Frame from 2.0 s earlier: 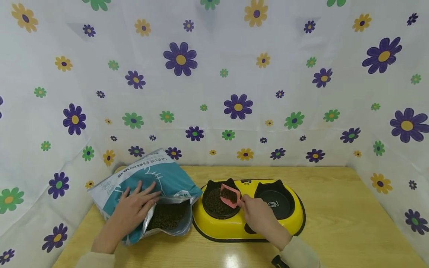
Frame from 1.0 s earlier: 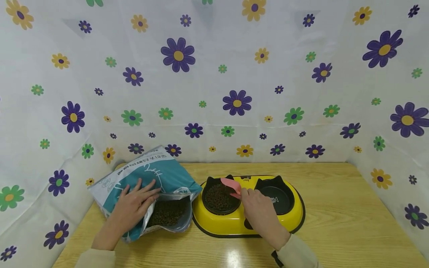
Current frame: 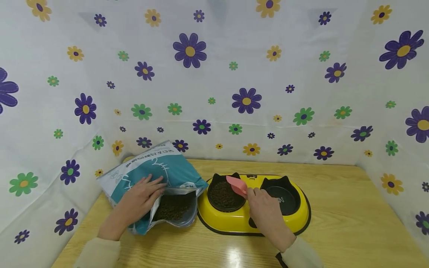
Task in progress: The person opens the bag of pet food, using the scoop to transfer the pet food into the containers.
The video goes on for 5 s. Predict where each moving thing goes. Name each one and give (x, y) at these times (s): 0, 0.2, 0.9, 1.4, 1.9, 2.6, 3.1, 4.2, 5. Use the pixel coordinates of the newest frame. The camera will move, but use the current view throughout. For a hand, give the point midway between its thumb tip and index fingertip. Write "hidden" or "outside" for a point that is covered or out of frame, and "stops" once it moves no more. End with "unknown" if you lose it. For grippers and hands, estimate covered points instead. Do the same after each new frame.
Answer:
pink plastic scoop: (238, 186) (238, 185) (213, 199) (186, 210) (185, 207) (188, 206) (184, 208) (183, 210) (215, 192)
right hand: (241, 197) (241, 195) (217, 205) (192, 214) (186, 211) (188, 210) (183, 209) (186, 216) (215, 200)

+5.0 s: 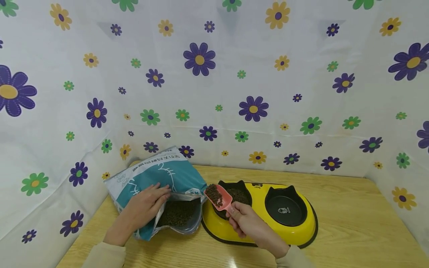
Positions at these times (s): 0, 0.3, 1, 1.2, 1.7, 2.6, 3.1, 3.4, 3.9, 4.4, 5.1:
pink plastic scoop: (220, 198) (235, 196) (243, 200) (244, 199) (244, 197) (247, 190) (241, 195) (218, 212) (198, 222) (191, 222) (186, 220)
right hand: (220, 207) (235, 205) (242, 208) (242, 208) (243, 208) (247, 201) (240, 204) (223, 216) (204, 224) (195, 221) (188, 220)

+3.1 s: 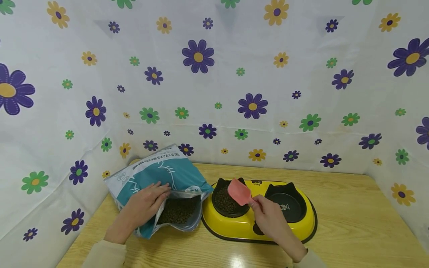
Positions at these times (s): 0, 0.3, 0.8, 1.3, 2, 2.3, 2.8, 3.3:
pink plastic scoop: (241, 193) (218, 209) (198, 220) (191, 219) (186, 217) (185, 217) (186, 216) (188, 213)
right hand: (239, 201) (222, 213) (204, 222) (195, 218) (188, 217) (188, 217) (188, 217) (192, 216)

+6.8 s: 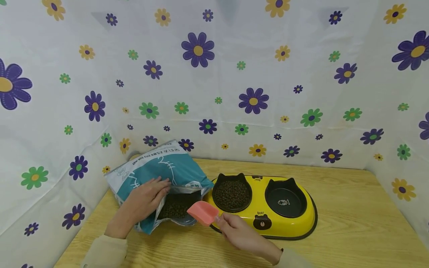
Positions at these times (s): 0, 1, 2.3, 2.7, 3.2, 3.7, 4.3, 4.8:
pink plastic scoop: (204, 214) (191, 213) (185, 209) (189, 208) (191, 208) (199, 202) (232, 191) (267, 189)
right hand: (210, 218) (194, 208) (187, 211) (192, 211) (196, 213) (205, 209) (235, 201) (265, 199)

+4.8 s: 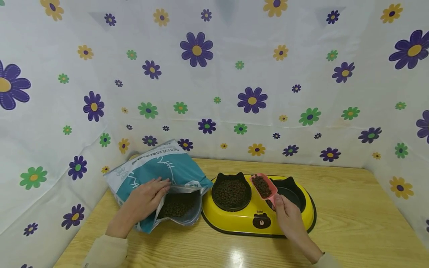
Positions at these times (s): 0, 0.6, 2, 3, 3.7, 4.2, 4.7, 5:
pink plastic scoop: (265, 188) (290, 192) (296, 195) (274, 198) (205, 216) (195, 215) (191, 214) (188, 213)
right hand: (264, 198) (289, 201) (289, 205) (273, 204) (210, 218) (198, 214) (194, 210) (189, 210)

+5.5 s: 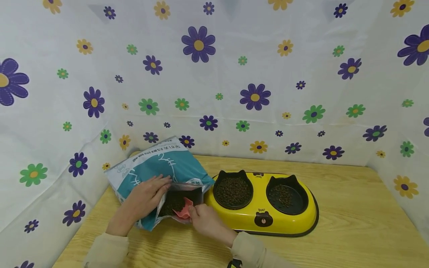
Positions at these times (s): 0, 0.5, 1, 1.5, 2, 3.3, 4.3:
pink plastic scoop: (186, 210) (188, 208) (192, 202) (192, 198) (218, 188) (298, 196) (299, 197)
right hand: (187, 209) (190, 211) (197, 208) (199, 206) (223, 199) (295, 208) (293, 212)

